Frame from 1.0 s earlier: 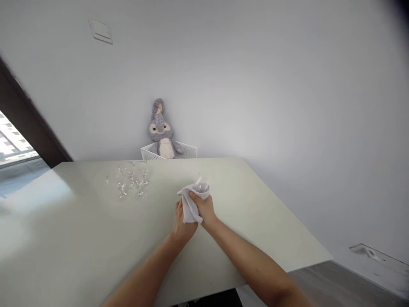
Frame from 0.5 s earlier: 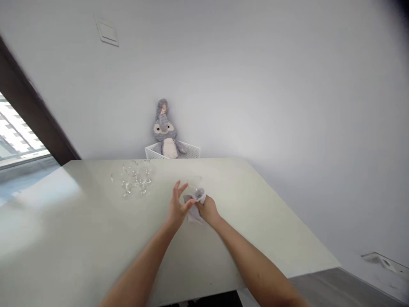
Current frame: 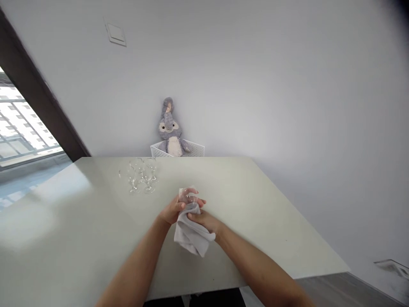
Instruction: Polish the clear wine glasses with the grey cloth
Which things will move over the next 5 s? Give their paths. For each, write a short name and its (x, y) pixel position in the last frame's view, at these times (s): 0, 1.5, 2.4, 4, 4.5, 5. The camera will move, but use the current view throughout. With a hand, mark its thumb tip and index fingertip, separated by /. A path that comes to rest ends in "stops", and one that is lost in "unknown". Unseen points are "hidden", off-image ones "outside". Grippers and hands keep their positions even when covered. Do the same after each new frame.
grey cloth: (193, 234) (202, 205) (189, 223) stops
clear wine glass: (190, 200) (187, 200) (176, 193) (237, 165) stops
left hand: (185, 205)/(195, 193) (201, 202)/(185, 190) (189, 193)/(171, 185) (149, 186)/(148, 187) (145, 181)/(139, 181) (141, 182)/(147, 179)
right hand: (189, 215)/(184, 214) (198, 194)/(191, 193) (193, 207)/(187, 203) (238, 178)/(237, 178) (193, 197)/(191, 200) (198, 198)/(197, 201)

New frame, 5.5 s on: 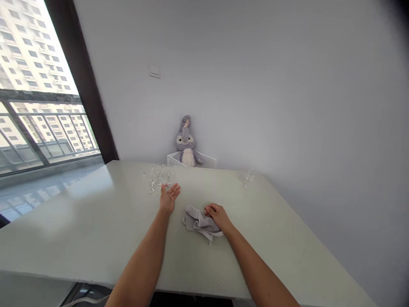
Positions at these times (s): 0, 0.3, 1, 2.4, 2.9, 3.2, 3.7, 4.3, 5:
grey cloth: (201, 223) (197, 224) (219, 213) (197, 221) (198, 223) (197, 224) (197, 222) (199, 220) (213, 214)
clear wine glass: (166, 181) (168, 181) (177, 192) (191, 208) (195, 209) (197, 207) (198, 205) (198, 209) (208, 206)
left hand: (162, 185)/(169, 185) (161, 187)/(169, 188) (169, 194)/(177, 197) (194, 199)/(197, 208) (194, 200)/(200, 202) (199, 202)/(201, 199) (201, 209)/(201, 196) (194, 199)/(201, 202) (200, 210)/(202, 205)
right hand: (206, 207)/(204, 211) (200, 214)/(203, 204) (227, 196)/(226, 200) (195, 222)/(194, 216) (198, 218)/(198, 217) (201, 215)/(199, 213) (202, 212)/(200, 210) (196, 221)/(195, 212) (214, 212)/(210, 210)

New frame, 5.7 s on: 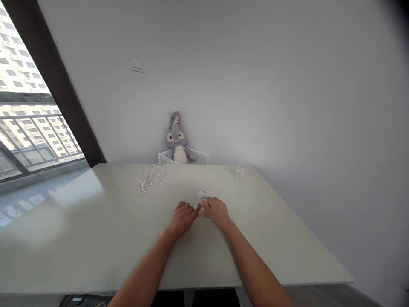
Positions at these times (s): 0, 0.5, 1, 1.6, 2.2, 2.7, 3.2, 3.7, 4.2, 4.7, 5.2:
grey cloth: (203, 204) (200, 200) (196, 207) (197, 212) (194, 204) (196, 208) (193, 224) (199, 226) (199, 226) (197, 225) (194, 220)
clear wine glass: (201, 203) (198, 194) (198, 194) (187, 200) (184, 197) (180, 199) (178, 202) (220, 183) (246, 178) stops
left hand: (198, 215)/(201, 210) (191, 206)/(193, 196) (196, 215)/(197, 197) (191, 201)/(189, 193) (191, 199)/(185, 195) (182, 196)/(177, 194) (186, 204)/(171, 196) (200, 212)/(196, 195) (199, 210)/(196, 198) (195, 205)/(191, 195) (136, 192)/(142, 189)
right hand: (203, 200)/(204, 207) (209, 195)/(203, 194) (196, 204)/(195, 202) (194, 210)/(193, 208) (193, 211)/(193, 207) (195, 204)/(195, 198) (192, 213)/(194, 206) (214, 188)/(213, 188) (243, 184)/(243, 186) (225, 193)/(225, 192) (195, 208)/(195, 207)

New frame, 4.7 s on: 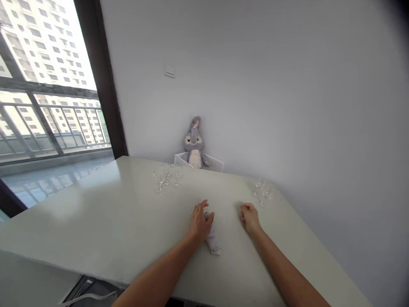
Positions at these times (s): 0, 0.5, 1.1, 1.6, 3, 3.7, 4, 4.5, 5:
grey cloth: (212, 235) (209, 229) (211, 229) (222, 225) (213, 224) (213, 223) (214, 221) (213, 226) (214, 225)
clear wine glass: (159, 182) (160, 183) (167, 182) (196, 195) (211, 202) (213, 208) stops
left hand: (211, 214)/(208, 202) (155, 189)/(160, 187) (164, 183)/(166, 186) (189, 195)/(192, 192) (207, 205)/(204, 198) (214, 212)/(213, 201) stops
right hand: (242, 206)/(242, 206) (211, 217)/(211, 216) (217, 217)/(218, 210) (229, 212)/(229, 218) (220, 212)/(217, 210) (219, 217)/(213, 212) (217, 215)/(213, 217) (219, 217)/(215, 216) (221, 214)/(216, 214)

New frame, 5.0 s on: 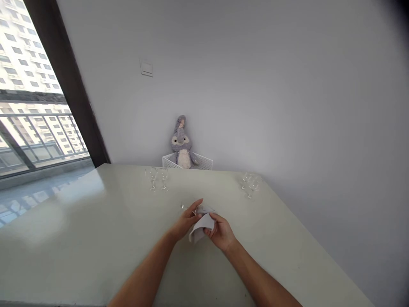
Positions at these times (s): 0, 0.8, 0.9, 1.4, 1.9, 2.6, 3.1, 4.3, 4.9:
grey cloth: (202, 225) (204, 225) (204, 224) (205, 224) (203, 222) (202, 223) (203, 219) (204, 205) (210, 204)
clear wine glass: (201, 211) (202, 211) (202, 211) (203, 210) (203, 210) (202, 213) (200, 211) (206, 209) (208, 206)
left hand: (201, 213)/(203, 202) (200, 212)/(202, 203) (198, 209)/(201, 204) (202, 219)/(203, 201) (201, 212)/(203, 202) (198, 206)/(201, 209) (196, 207)/(202, 205) (197, 217)/(197, 220) (204, 216)/(202, 215)
right hand: (208, 213)/(204, 214) (208, 224)/(202, 213) (208, 225)/(199, 215) (209, 213)/(203, 210) (206, 214)/(201, 213) (201, 223)/(200, 217) (201, 224)/(198, 216) (200, 223)/(194, 216) (219, 205)/(212, 203)

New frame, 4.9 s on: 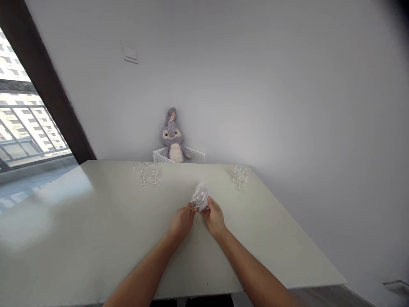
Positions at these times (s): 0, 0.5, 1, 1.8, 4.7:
grey cloth: (201, 197) (200, 202) (198, 200) (178, 222) (178, 222)
clear wine glass: (199, 199) (203, 191) (184, 198) (202, 210) (249, 189)
left hand: (195, 209)/(194, 208) (199, 211)/(200, 201) (188, 200)/(182, 192) (206, 220)/(198, 199) unknown
right hand: (210, 198)/(202, 196) (201, 203)/(199, 204) (198, 209)/(195, 204) (203, 206)/(201, 204) (261, 195)/(267, 191)

